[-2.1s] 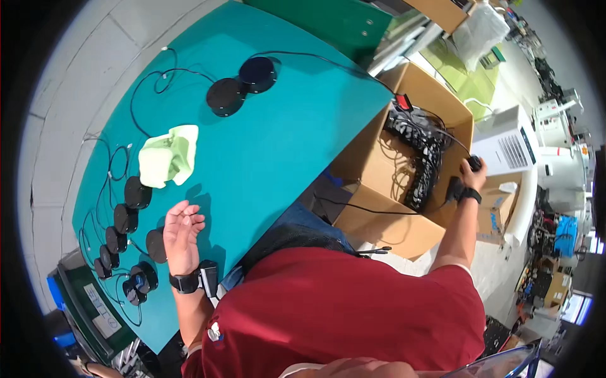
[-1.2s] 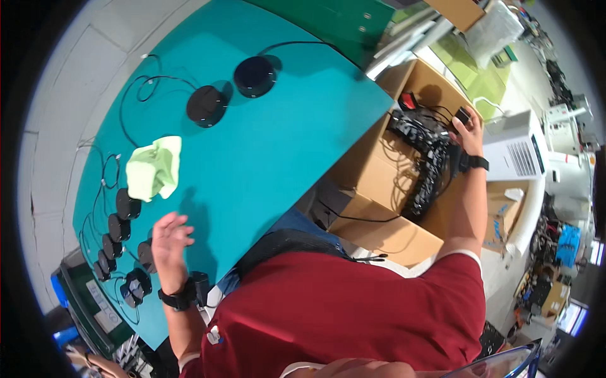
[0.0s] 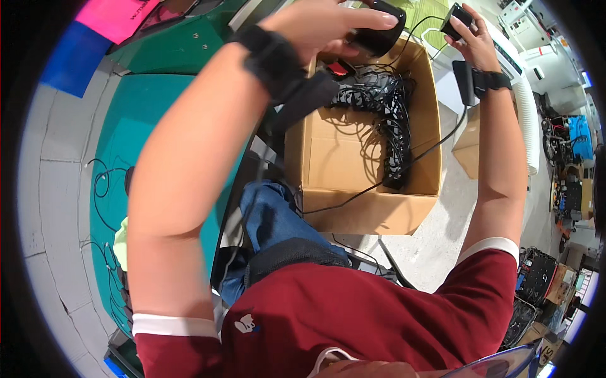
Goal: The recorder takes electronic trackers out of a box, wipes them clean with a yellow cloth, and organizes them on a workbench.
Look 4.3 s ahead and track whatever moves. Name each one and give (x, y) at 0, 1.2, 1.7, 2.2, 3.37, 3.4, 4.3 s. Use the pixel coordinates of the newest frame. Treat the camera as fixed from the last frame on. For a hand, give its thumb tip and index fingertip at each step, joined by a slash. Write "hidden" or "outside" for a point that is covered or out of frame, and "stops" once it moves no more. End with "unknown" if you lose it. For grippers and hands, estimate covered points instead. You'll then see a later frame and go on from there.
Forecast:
round black tracker: (456, 22) (339, 123) hidden hidden (349, 120) (349, 120) hidden
round black tracker: (379, 28) (324, 122) hidden hidden (335, 123) (335, 123) hidden
round black tracker: (137, 182) (137, 182) (137, 182) (139, 180) (367, 124) (367, 124) hidden
left hand: (402, 20)/(397, 13) (328, 129)/(325, 112) (396, 123)/(398, 92) (207, 287)/(193, 280) (198, 304)/(190, 296) (197, 305)/(190, 296) (203, 302)/(196, 292)
right hand: (458, 22)/(465, 10) (338, 135)/(342, 113) (370, 94)/(380, 86) (146, 199)/(130, 170) (360, 129)/(374, 118) (360, 130)/(374, 119) (351, 132)/(351, 133)

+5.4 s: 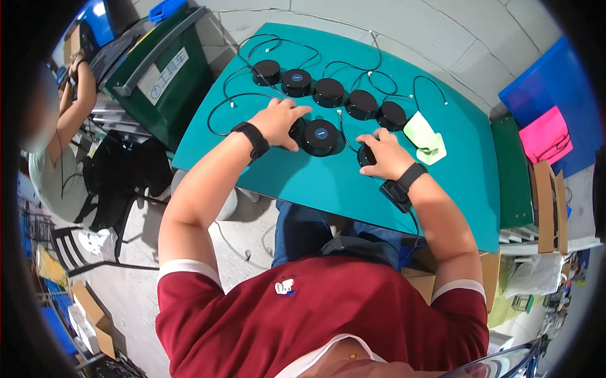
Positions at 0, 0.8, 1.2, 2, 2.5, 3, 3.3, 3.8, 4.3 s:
round black tracker: (368, 154) (364, 147) (366, 148) (375, 145) (544, 305) (507, 342) (474, 309) (428, 298) (424, 294)
round black tracker with blue label: (320, 137) (335, 157) (333, 157) (363, 132) (552, 319) (509, 349) (473, 301) (428, 286) (429, 282)
round black tracker: (296, 129) (311, 148) (307, 150) (303, 145) (451, 3) (500, 249) (491, 283) (428, 269) (431, 267)
left hand: (289, 147)/(308, 110) (312, 170)/(325, 137) (298, 174)/(326, 140) (302, 166)/(317, 132) outside unknown
right hand: (365, 173)/(360, 137) (338, 181)/(345, 139) (331, 184)/(343, 147) (358, 160)/(365, 144) (542, 342)/(558, 308) (504, 351)/(505, 346) (467, 303)/(466, 306) (423, 287)/(429, 291) (422, 296)/(433, 293)

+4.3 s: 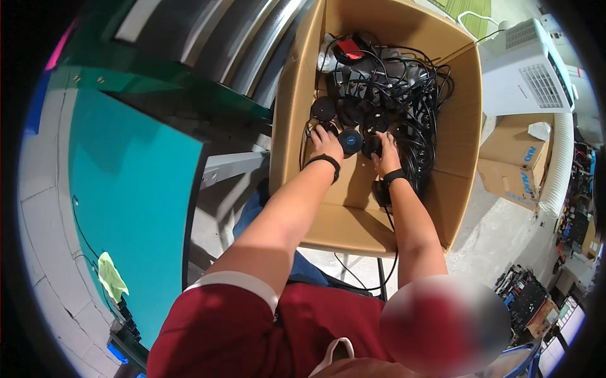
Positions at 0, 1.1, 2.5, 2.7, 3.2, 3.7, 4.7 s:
round black tracker with green sticker: hidden hidden hidden hidden (111, 272) (111, 272) (119, 288)
yellow cloth: (112, 277) (112, 277) (112, 277) (112, 277) (114, 278) (110, 259) (103, 212)
left hand: (331, 153)/(329, 135) (166, 339)/(158, 330) (169, 351)/(156, 343) (136, 330)/(120, 323) (137, 306)/(113, 296) (133, 291)/(109, 278) (138, 303)/(117, 286)
right hand: (372, 155)/(377, 132) (331, 129)/(329, 112) (89, 261)/(65, 226) (112, 314)/(96, 305) (125, 269)/(97, 263) (111, 224)/(87, 216) (139, 297)/(115, 278)

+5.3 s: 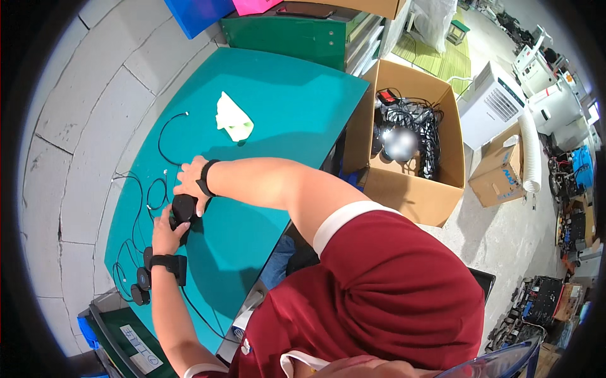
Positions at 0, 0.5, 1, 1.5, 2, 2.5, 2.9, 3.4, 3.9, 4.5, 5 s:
round black tracker with green sticker: (191, 184) (343, 137) (448, 118) (410, 164) (403, 173) hidden hidden hidden hidden (407, 167) (407, 167)
round black tracker: (184, 207) (331, 58) (436, 113) (396, 162) (388, 171) hidden hidden hidden hidden (390, 163) (390, 163)
round black tracker: (177, 224) (293, 66) (420, 106) (376, 161) (366, 168) hidden hidden hidden hidden (373, 160) (373, 160)
round black tracker: (150, 257) (150, 257) (150, 257) (150, 257) (150, 257) (150, 257) (150, 257) (154, 260) (180, 226) (234, 167) (259, 148)
round black tracker with blue label: (144, 278) (144, 278) (144, 278) (144, 278) (144, 278) (144, 278) (144, 278) (144, 278) (164, 259) (213, 201) (234, 179)
round black tracker: (140, 294) (140, 294) (140, 294) (140, 294) (140, 294) (140, 294) (140, 294) (144, 284) (159, 271) (197, 219) (212, 200)
left hand: (186, 228)/(169, 205) (295, 80)/(297, 40) (420, 122)/(420, 96) (381, 168)/(377, 159) (368, 169)/(369, 164) (438, 160)/(443, 147) (271, 248)/(259, 207) (154, 289)/(132, 268) (166, 279)/(154, 256) (206, 226)/(196, 205) (220, 205)/(212, 185)
right hand: (203, 217)/(183, 194) (352, 75)/(341, 35) (434, 129)/(441, 108) (397, 174)/(399, 157) (392, 185)/(390, 166) (455, 108)/(450, 104) (325, 60)/(308, 38) (169, 271)/(146, 248) (182, 268)/(167, 239) (228, 218)/(220, 190) (246, 200)/(239, 167)

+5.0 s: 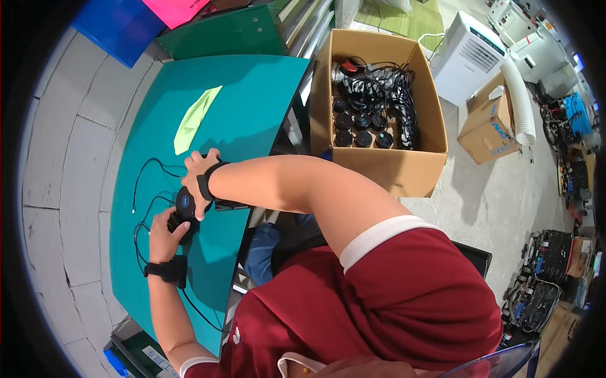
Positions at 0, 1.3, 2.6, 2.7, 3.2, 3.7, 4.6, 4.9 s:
round black tracker: (204, 164) (347, 28) (380, 158) stops
round black tracker with blue label: (187, 202) outside (364, 155) (363, 157) stops
round black tracker: (177, 225) (153, 81) (345, 154) stops
left hand: (185, 227)/(174, 210) (117, 91)/(140, 58) (349, 174)/(345, 158) (348, 174)/(347, 157) (353, 130)/(355, 126) (338, 98)/(333, 88) (211, 303)/(198, 293) (213, 300)/(200, 289)
right hand: (204, 219)/(194, 186) outside (365, 174)/(371, 160) (373, 177)/(369, 161) (389, 158)/(380, 154) (362, 131)/(358, 115) (398, 125)/(401, 116) (381, 164)/(389, 151)

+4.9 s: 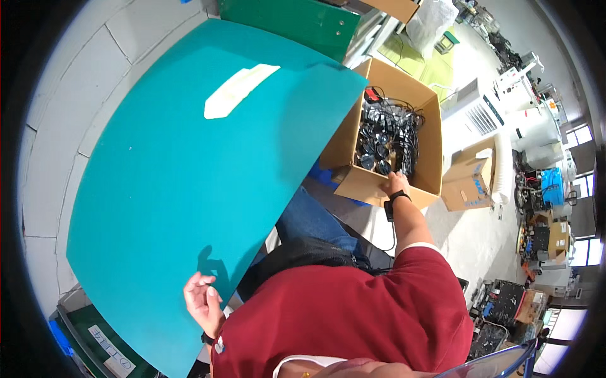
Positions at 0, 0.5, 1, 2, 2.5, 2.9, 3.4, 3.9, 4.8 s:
open cardboard box: (386, 132) (386, 137) (384, 139) (386, 143) (382, 146) stops
left hand: (208, 289)/(194, 274) (200, 284)/(186, 271) (188, 249)/(146, 219) (369, 179)/(368, 162) (368, 161)/(364, 156) (362, 164)/(358, 161) (367, 171)/(365, 165) (366, 168)/(364, 163) (361, 168)/(360, 161)
right hand: (380, 188)/(390, 179) (374, 190)/(383, 180) (371, 190)/(377, 180) (401, 183)/(404, 173) (383, 193)/(385, 193) (398, 178)/(395, 169) (388, 182)/(385, 177) (387, 173)/(386, 168) (379, 175)/(375, 173)

